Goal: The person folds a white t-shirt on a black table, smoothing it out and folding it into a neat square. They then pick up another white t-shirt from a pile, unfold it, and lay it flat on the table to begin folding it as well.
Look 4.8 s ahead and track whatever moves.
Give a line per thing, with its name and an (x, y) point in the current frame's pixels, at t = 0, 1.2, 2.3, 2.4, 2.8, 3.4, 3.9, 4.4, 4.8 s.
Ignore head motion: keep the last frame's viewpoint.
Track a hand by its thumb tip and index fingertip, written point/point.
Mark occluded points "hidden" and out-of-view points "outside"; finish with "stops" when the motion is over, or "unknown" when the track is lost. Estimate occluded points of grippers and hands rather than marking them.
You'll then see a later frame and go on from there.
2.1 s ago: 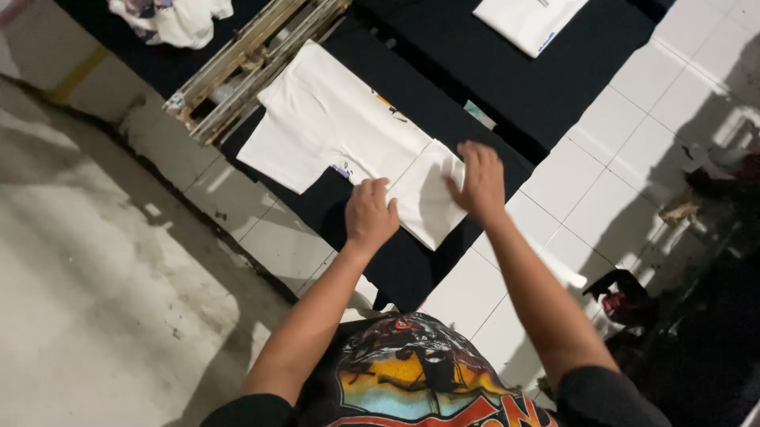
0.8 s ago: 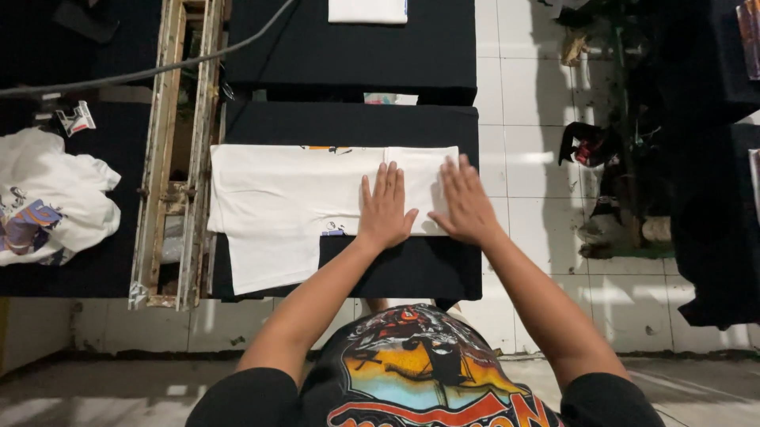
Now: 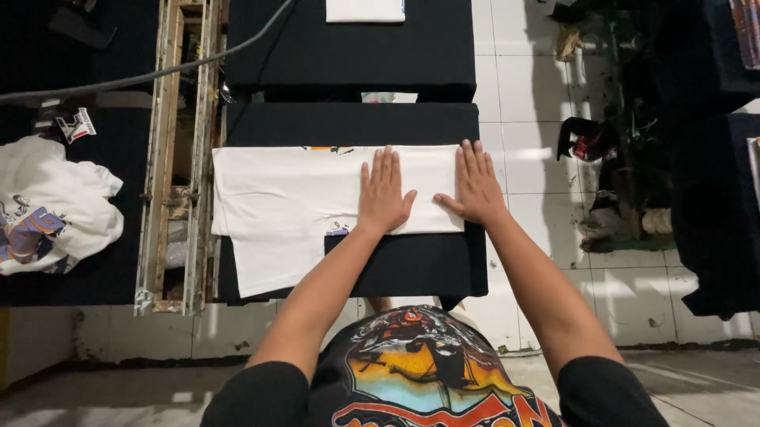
left hand: (416, 192)/(396, 156) (425, 207)/(410, 169) (288, 278)/(275, 256) (292, 282)/(272, 257) (280, 277)/(272, 259) (273, 283)/(255, 268) (273, 272)/(271, 261) (241, 259)/(240, 253) (239, 182)/(230, 167)
right hand: (432, 198)/(458, 151) (436, 194)/(450, 155) (310, 273)/(307, 264) (311, 272)/(310, 265) (307, 260)/(302, 253) (306, 264)/(306, 264) (301, 259)/(299, 254) (314, 253)/(310, 242) (304, 179)/(297, 156)

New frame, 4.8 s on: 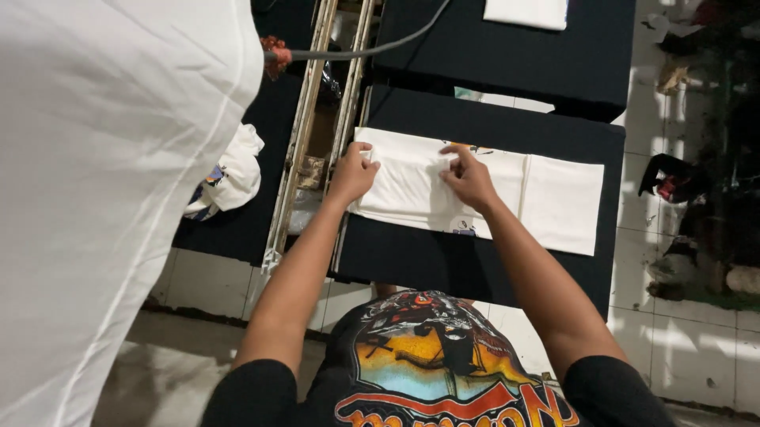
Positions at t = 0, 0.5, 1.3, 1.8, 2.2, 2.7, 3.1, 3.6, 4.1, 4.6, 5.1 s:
left hand: (378, 167)/(371, 151) (375, 176)/(380, 150) (411, 170)/(410, 147) (412, 199)/(381, 149) (414, 195)/(400, 154) (425, 204)/(405, 158) (475, 223)/(461, 181) (568, 251)/(549, 219) (588, 252)/(549, 227) (603, 207)/(557, 202) (587, 206)/(546, 208)
right hand: (444, 175)/(442, 152) (445, 177)/(438, 156) (418, 191)/(429, 153) (417, 205)/(440, 161) (420, 197)/(423, 158) (525, 198)/(549, 172) (576, 212)/(591, 188) (588, 227)/(580, 197) (576, 169)/(557, 144) (599, 211)/(560, 192) (574, 187)/(548, 183)

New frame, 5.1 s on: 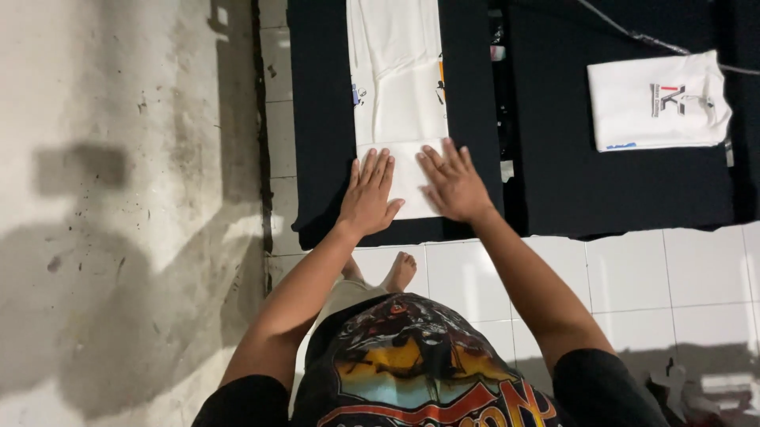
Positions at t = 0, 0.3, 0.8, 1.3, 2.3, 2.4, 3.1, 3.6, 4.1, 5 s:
white t-shirt with purple and orange print: (399, 89) (399, 89) (399, 89) (400, 99) (399, 102) (401, 101) (400, 102) (403, 144) (401, 125) (404, 102)
left hand: (404, 200)/(392, 160) (423, 218)/(420, 176) (386, 226)/(382, 197) (419, 217)/(414, 193) (381, 208)/(394, 184) (380, 208)/(394, 186) (381, 217)/(398, 195) (384, 265)/(402, 243) (374, 205)/(381, 203) (372, 37)/(370, 56)
right hand: (422, 188)/(417, 153) (439, 185)/(429, 155) (441, 227)/(432, 204) (438, 214)/(430, 205) (437, 200)/(421, 191) (439, 202)/(425, 185) (435, 214)/(415, 189) (446, 262)/(422, 236) (452, 207)/(439, 195) (427, 34)/(429, 54)

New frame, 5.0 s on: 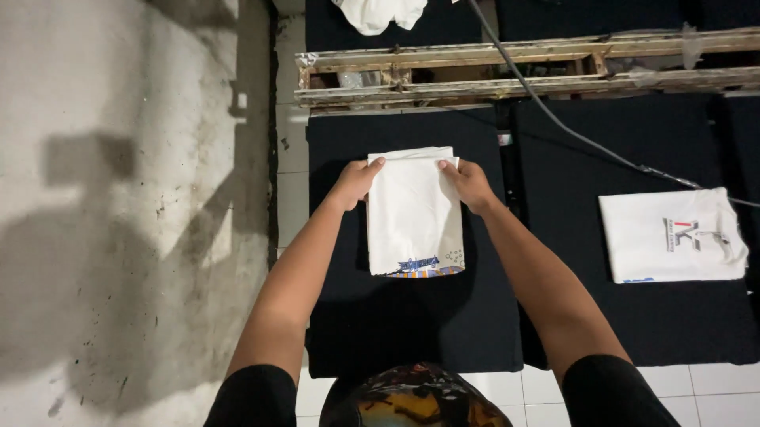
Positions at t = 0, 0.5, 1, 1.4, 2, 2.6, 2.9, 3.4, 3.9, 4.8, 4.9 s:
left hand: (385, 161)/(382, 172) (380, 151)/(373, 171) (376, 163)/(367, 168) (373, 189)/(359, 181) (375, 251)/(363, 249) (372, 261)/(363, 255) (366, 260)/(359, 256) (433, 267)/(449, 245) (431, 269)/(451, 223) (420, 193)/(442, 158) (416, 184)/(440, 148)
right hand: (439, 161)/(440, 175) (443, 156)/(450, 164) (447, 162)/(455, 163) (447, 182)/(460, 173) (449, 225)/(464, 211) (450, 253)/(467, 238) (452, 256)/(469, 246) (446, 286)/(462, 274) (403, 311)/(440, 304) (413, 247)/(448, 244) (408, 235)/(449, 238)

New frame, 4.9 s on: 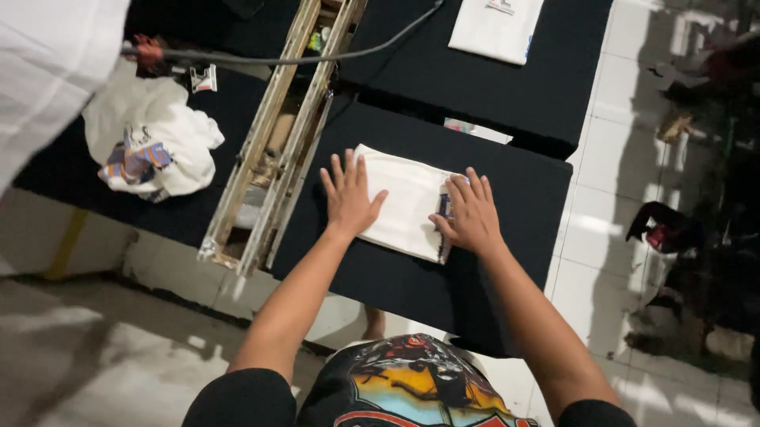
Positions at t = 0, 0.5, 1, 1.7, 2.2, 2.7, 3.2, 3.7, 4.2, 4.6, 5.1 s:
left hand: (387, 192)/(361, 158) (368, 172)/(346, 136) (357, 255)/(332, 221) (402, 221)/(385, 178) (424, 203)/(423, 171) (426, 208)/(422, 169) (435, 209)/(432, 173) (397, 191)/(383, 156) (401, 219)/(386, 182) (435, 271)/(448, 232) (429, 273)/(435, 232)
right hand: (430, 218)/(447, 182) (394, 255)/(406, 208) (358, 171)/(357, 140) (407, 249)/(431, 196) (460, 176)/(462, 168) (458, 182)/(469, 178) (435, 217)/(442, 182) (420, 237)/(446, 182) (437, 232)/(445, 208) (453, 181)/(459, 174) (466, 179)/(470, 169)

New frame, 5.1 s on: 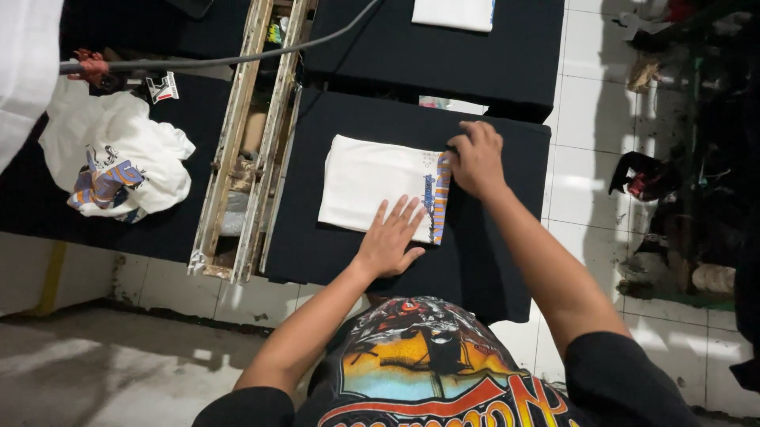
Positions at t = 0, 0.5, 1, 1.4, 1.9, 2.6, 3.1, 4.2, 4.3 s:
white t-shirt with purple and orange print: (385, 190) (385, 190) (385, 190) (385, 190) (385, 190) (385, 190) (385, 190) (391, 170) (406, 181)
left hand: (426, 252)/(427, 210) (371, 230)/(346, 200) (371, 180)/(343, 143) (383, 178)/(362, 142) (374, 201)/(348, 162) (304, 214)/(307, 203) (301, 223)/(305, 205) (344, 164)/(362, 152) (361, 169)/(370, 160)
right hand: (450, 154)/(453, 143) (405, 241)/(422, 173) (371, 244)/(384, 184) (389, 188)/(401, 153) (384, 232)/(410, 176) (338, 227)/(331, 212) (328, 228)/(329, 224) (408, 193)/(401, 184) (438, 193)/(434, 186)

